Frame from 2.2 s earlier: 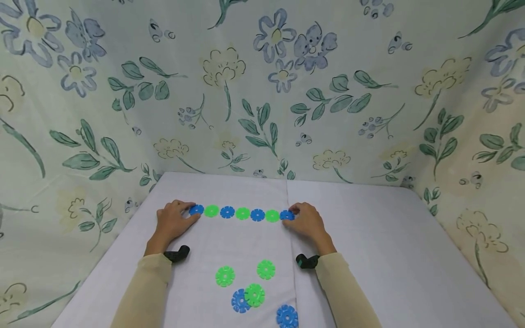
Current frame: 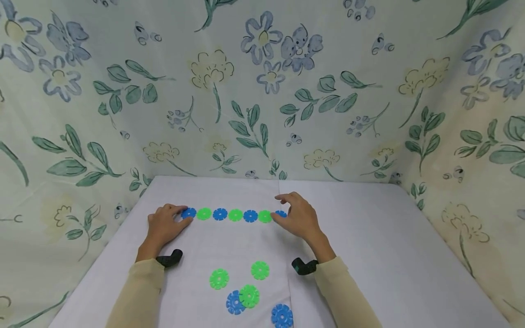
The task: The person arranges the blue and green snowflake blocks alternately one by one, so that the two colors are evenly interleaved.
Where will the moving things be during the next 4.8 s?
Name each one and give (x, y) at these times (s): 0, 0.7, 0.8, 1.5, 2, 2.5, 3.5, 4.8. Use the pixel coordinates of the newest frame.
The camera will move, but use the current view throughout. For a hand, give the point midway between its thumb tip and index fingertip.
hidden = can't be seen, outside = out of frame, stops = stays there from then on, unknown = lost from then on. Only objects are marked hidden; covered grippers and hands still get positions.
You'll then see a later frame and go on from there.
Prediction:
right hand: (278, 207) (269, 222) (269, 224) (261, 254) (259, 266) (261, 271) stops

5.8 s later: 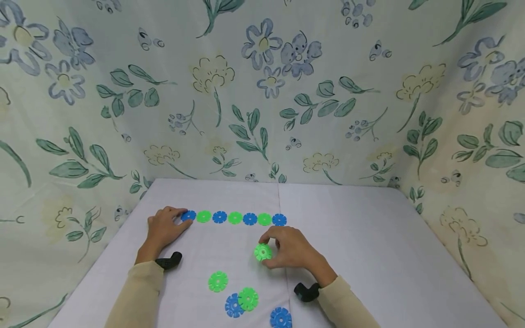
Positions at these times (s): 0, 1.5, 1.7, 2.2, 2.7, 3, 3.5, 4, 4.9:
green snowflake block: (263, 252) (292, 209) (294, 211) (295, 216) (295, 218) stops
right hand: (265, 255) (295, 210) (298, 212) (299, 217) stops

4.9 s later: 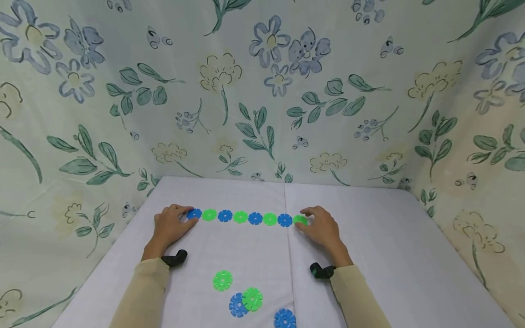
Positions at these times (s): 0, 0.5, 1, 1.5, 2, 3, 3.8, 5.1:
blue snowflake block: (285, 320) (285, 320) (285, 320) (285, 320) (285, 320) (285, 320) (285, 319) (301, 250)
right hand: (303, 220) (302, 213) (297, 224) (291, 256) (287, 287) (286, 324) (286, 325) (304, 256)

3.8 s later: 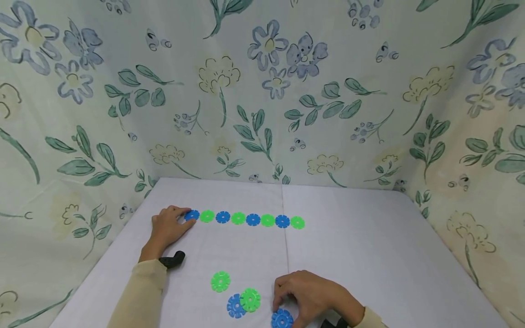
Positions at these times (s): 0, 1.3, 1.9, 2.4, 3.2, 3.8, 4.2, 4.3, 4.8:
blue snowflake block: (282, 320) (298, 251) (306, 221) (313, 217) (315, 220) stops
right hand: (284, 324) (302, 255) (310, 225) (317, 219) (320, 222) stops

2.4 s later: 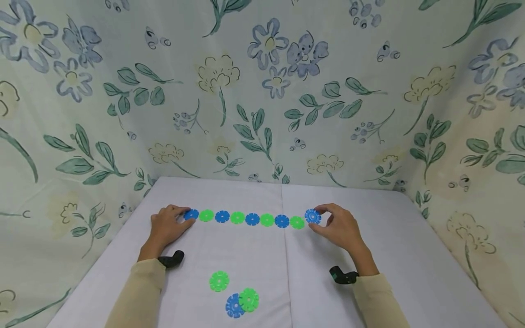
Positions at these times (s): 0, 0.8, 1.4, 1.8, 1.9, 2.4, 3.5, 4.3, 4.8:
right hand: (317, 219) (319, 222) (319, 224) (319, 225) (319, 225) (318, 225) (315, 219) (289, 221) (266, 248)

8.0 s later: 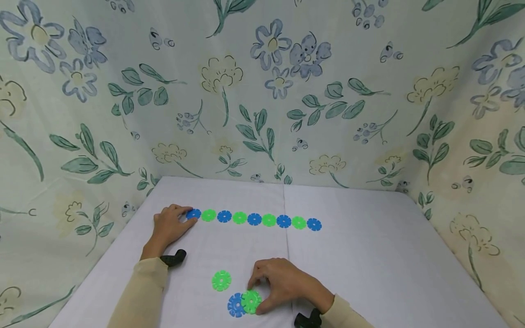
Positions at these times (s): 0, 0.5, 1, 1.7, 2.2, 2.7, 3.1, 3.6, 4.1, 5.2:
green snowflake block: (252, 302) (252, 302) (256, 287) (275, 250) (299, 224) (319, 210) (328, 210) (331, 215) (331, 221) (330, 226)
right hand: (255, 304) (256, 304) (261, 289) (280, 255) (304, 228) (324, 213) (334, 212) (339, 217) (338, 225) (337, 229)

